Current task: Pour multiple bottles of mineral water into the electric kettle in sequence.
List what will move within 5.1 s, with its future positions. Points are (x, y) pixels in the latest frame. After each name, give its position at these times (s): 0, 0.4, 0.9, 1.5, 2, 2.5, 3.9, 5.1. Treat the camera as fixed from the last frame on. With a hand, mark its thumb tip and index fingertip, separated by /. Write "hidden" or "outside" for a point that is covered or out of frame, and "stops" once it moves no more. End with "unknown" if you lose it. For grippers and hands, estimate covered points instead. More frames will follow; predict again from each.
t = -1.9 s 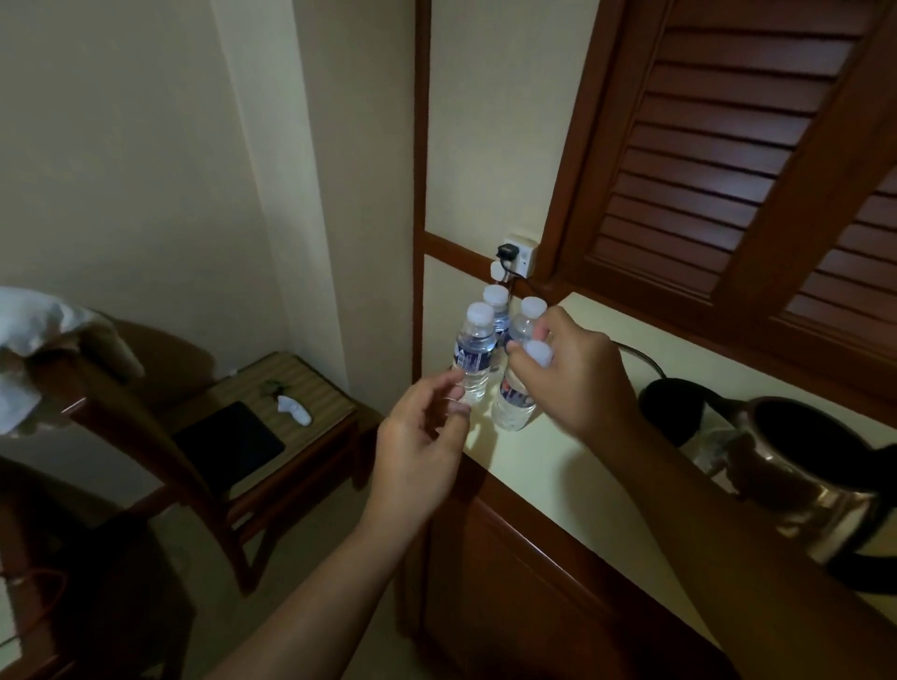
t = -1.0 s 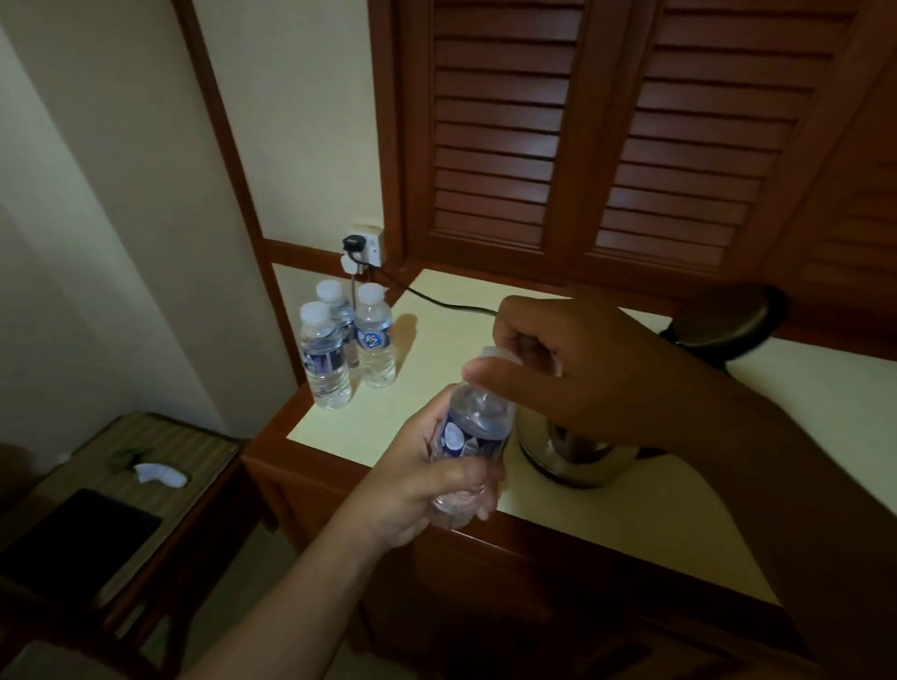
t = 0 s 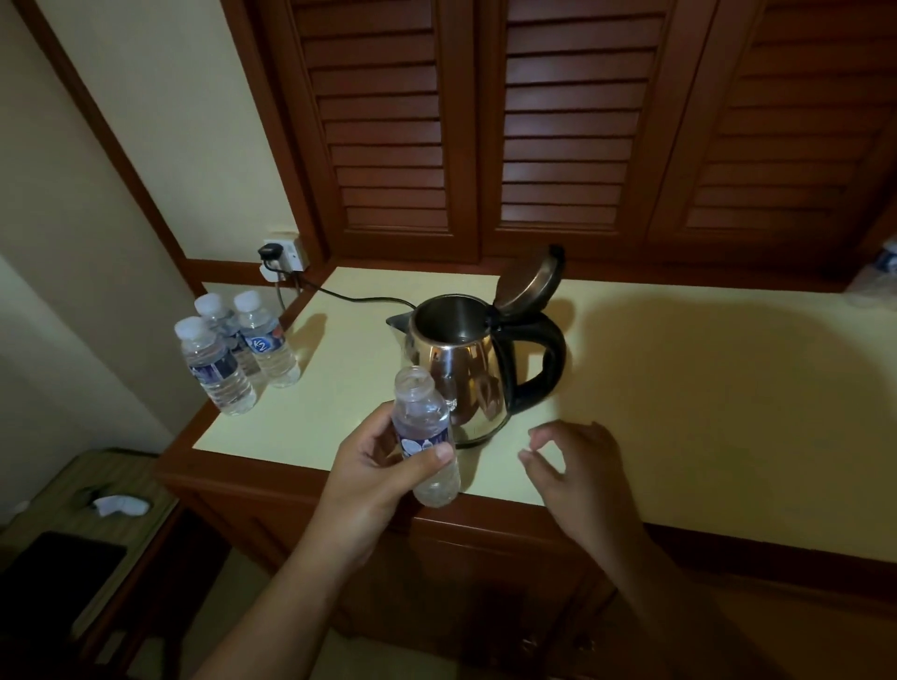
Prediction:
small clear water bottle with blue label: (426, 439) (402, 420) (393, 395) (388, 317) (391, 299) (389, 284) (377, 327) (478, 469)
white bottle cap: (548, 456) (553, 453) (528, 444) (528, 444) (528, 444) (528, 444) (540, 444) (538, 439)
left hand: (448, 446)/(442, 403) (417, 432)/(417, 392) (417, 411)/(412, 371) (405, 338)/(387, 289) (379, 323)/(391, 268) (364, 315)/(397, 260) (391, 348)/(364, 298) (476, 488)/(496, 451)
right hand: (521, 458)/(534, 453) (535, 457)/(542, 439) (520, 455)/(539, 423) (511, 454)/(551, 407) (513, 454)/(546, 409) (514, 455)/(541, 410) (526, 456)/(536, 429) (537, 464)/(542, 412)

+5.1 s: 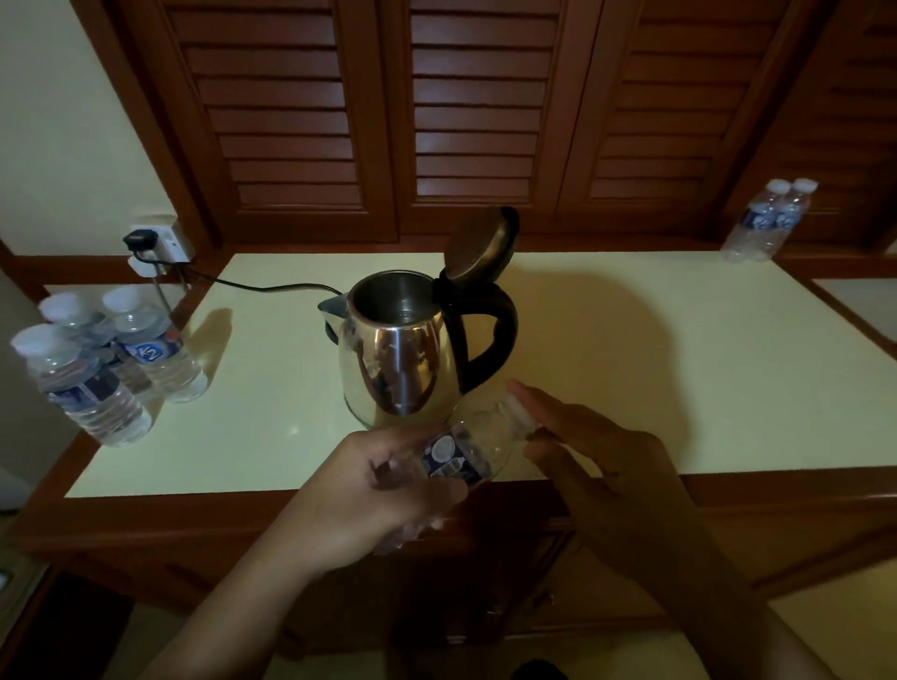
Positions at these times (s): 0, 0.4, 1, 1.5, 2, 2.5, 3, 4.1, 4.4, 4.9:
small clear water bottle with blue label: (457, 457) (574, 425) (785, 327) (837, 284) (798, 252) (806, 240) (809, 233) hidden hidden hidden
white bottle cap: (519, 414) (642, 372) (805, 288) (892, 243) (812, 214) (823, 207) (826, 200) hidden hidden hidden
left hand: (459, 478)/(472, 433) (578, 418)/(565, 451) (812, 341)/(796, 297) (807, 320)/(814, 276) (795, 286)/(779, 267) (807, 264)/(790, 254) (798, 266)/(770, 260) (379, 409)/(354, 376) (52, 387)/(15, 351) outside
right hand: (523, 441)/(517, 384) (651, 373)/(625, 347) (839, 278)/(857, 332) outside/(866, 238) (852, 272)/(834, 266) (828, 297)/(812, 288) (832, 287)/(817, 277) (450, 379)/(409, 346) (80, 336)/(31, 321) outside/(32, 334)

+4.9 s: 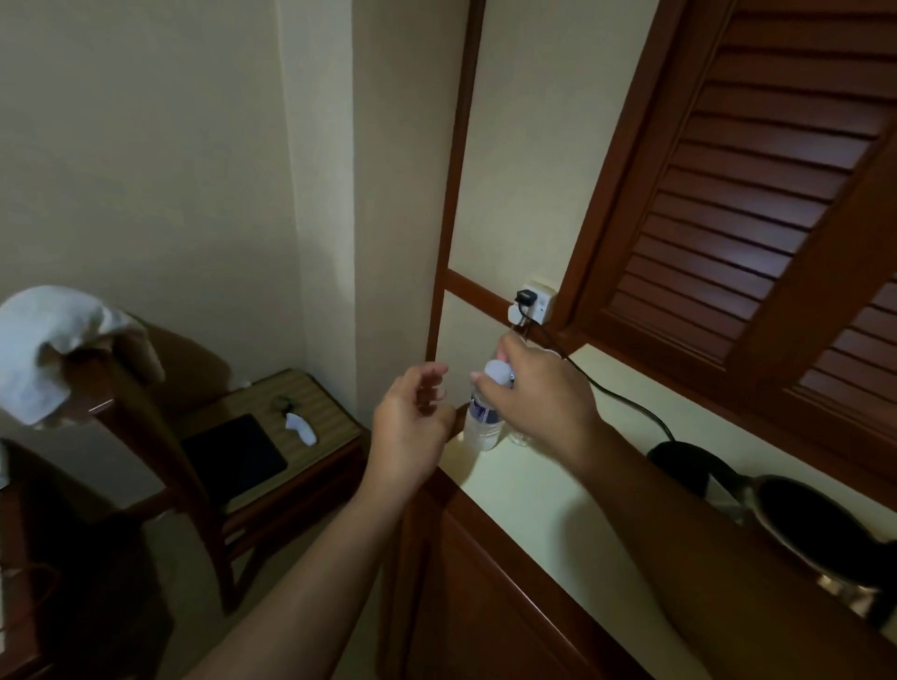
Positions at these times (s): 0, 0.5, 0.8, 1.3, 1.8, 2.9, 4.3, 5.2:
small clear water bottle with blue label: (486, 409) (513, 449) (576, 499) (645, 570) (705, 644) (694, 645) (719, 444) (751, 432)
white bottle cap: (498, 372) (539, 409) (614, 449) (706, 527) (864, 627) hidden hidden hidden
left hand: (446, 408)/(443, 367) (553, 468)/(530, 414) (612, 525)/(614, 464) (667, 612)/(696, 565) outside/(778, 640) outside/(771, 656) (698, 471)/(759, 425) (721, 455)/(809, 432)
right hand: (479, 371)/(505, 361) (516, 415)/(543, 405) (597, 456)/(599, 434) (691, 538)/(675, 464) (860, 650)/(840, 575) outside outside outside

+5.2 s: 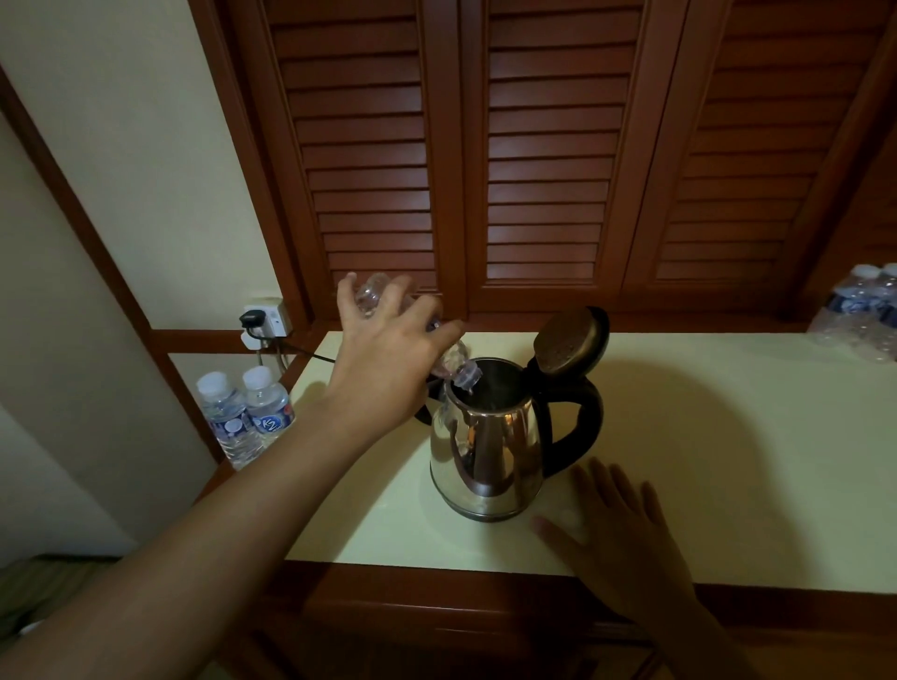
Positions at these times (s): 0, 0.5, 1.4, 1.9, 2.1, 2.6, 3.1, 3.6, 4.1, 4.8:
small clear water bottle with blue label: (428, 344) (440, 333) (462, 509) (481, 537) (506, 550) (714, 535) outside outside outside outside
white bottle cap: hidden hidden (553, 496) (548, 504) (570, 513) (791, 462) outside outside outside outside
left hand: (413, 375)/(451, 323) (411, 370)/(459, 320) (472, 543)/(468, 467) (488, 582)/(511, 507) (515, 592)/(540, 517) (690, 589)/(743, 545) outside outside outside outside/(876, 345)
right hand: (541, 521)/(577, 465) (555, 526)/(570, 480) (540, 513)/(542, 474) (541, 533)/(536, 479) (566, 548)/(556, 490) (736, 452)/(741, 485) outside outside outside outside

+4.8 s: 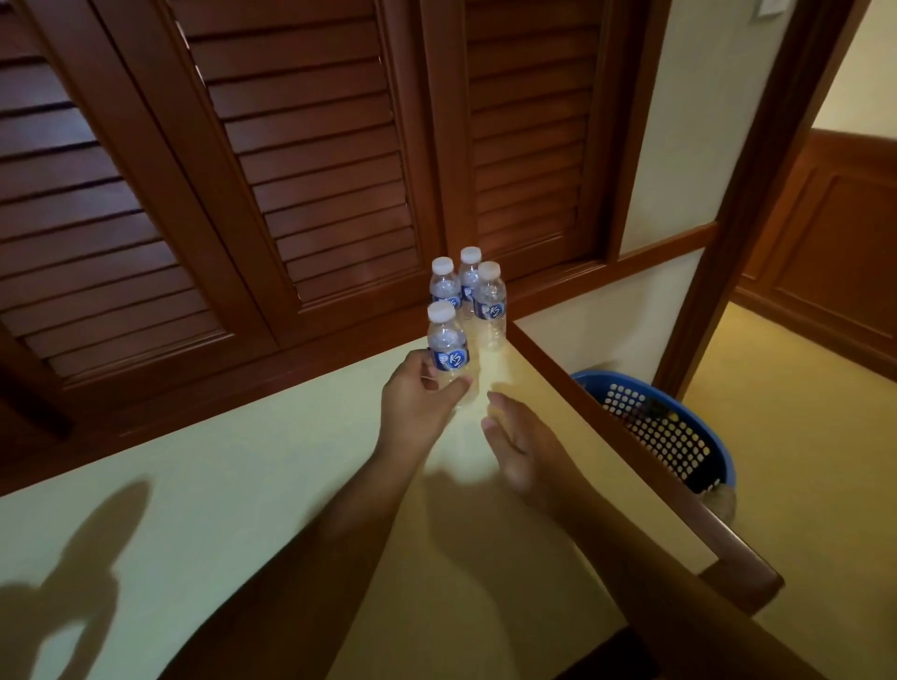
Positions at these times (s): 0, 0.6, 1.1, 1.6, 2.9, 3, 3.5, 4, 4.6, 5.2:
small clear water bottle with blue label: (448, 355) (454, 324) stops
white bottle cap: (442, 311) (451, 288) stops
left hand: (467, 376)/(446, 361) (470, 345)/(446, 333) (450, 395)/(424, 369) outside/(87, 668) unknown
right hand: (489, 426)/(494, 400) (481, 413)/(480, 386) (473, 428)/(462, 402) outside/(106, 665) outside outside unknown

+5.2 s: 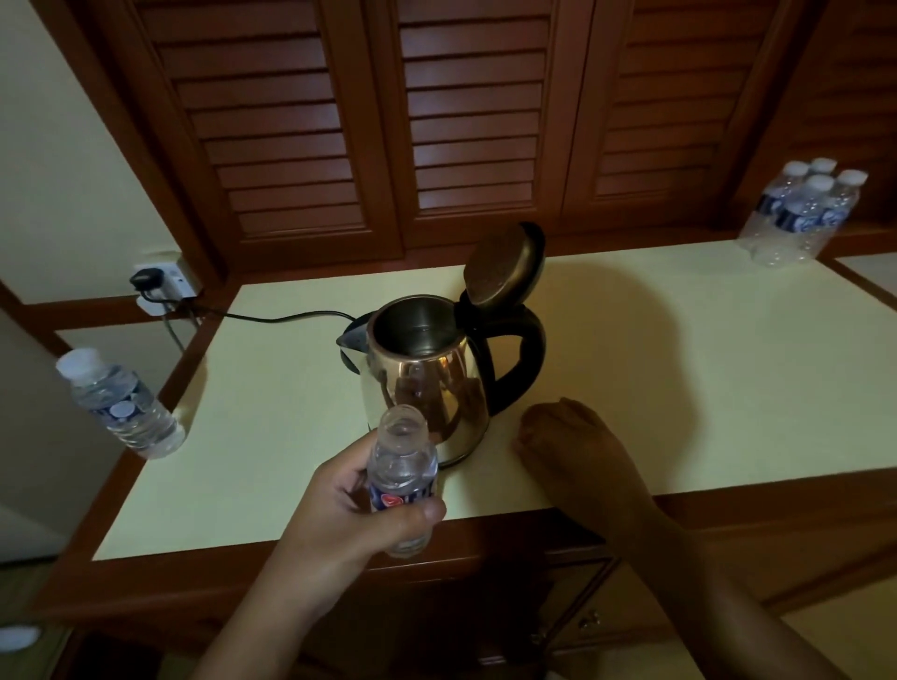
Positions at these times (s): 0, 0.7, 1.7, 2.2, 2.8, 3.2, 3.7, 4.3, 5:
small clear water bottle with blue label: (402, 485) (328, 355) (352, 298) (364, 287) (365, 275) (356, 281) (360, 392) (361, 461) (371, 492)
white bottle cap: hidden hidden hidden hidden (527, 439) (524, 436) (491, 444) (426, 417) (432, 407)
left hand: (440, 510)/(435, 457) (376, 371)/(351, 316) (337, 331)/(358, 257) (335, 311)/(377, 254) (348, 310)/(387, 252) (323, 309)/(367, 243) (385, 426)/(364, 358) (397, 506)/(389, 427) (415, 531)/(433, 506)
right hand: (521, 440)/(524, 443) (498, 450)/(534, 385) (501, 447)/(530, 384) (503, 450)/(523, 391) (520, 450)/(527, 429) (520, 447)/(528, 428) (478, 469)/(488, 434) (435, 454)/(420, 392) (443, 425)/(408, 369)

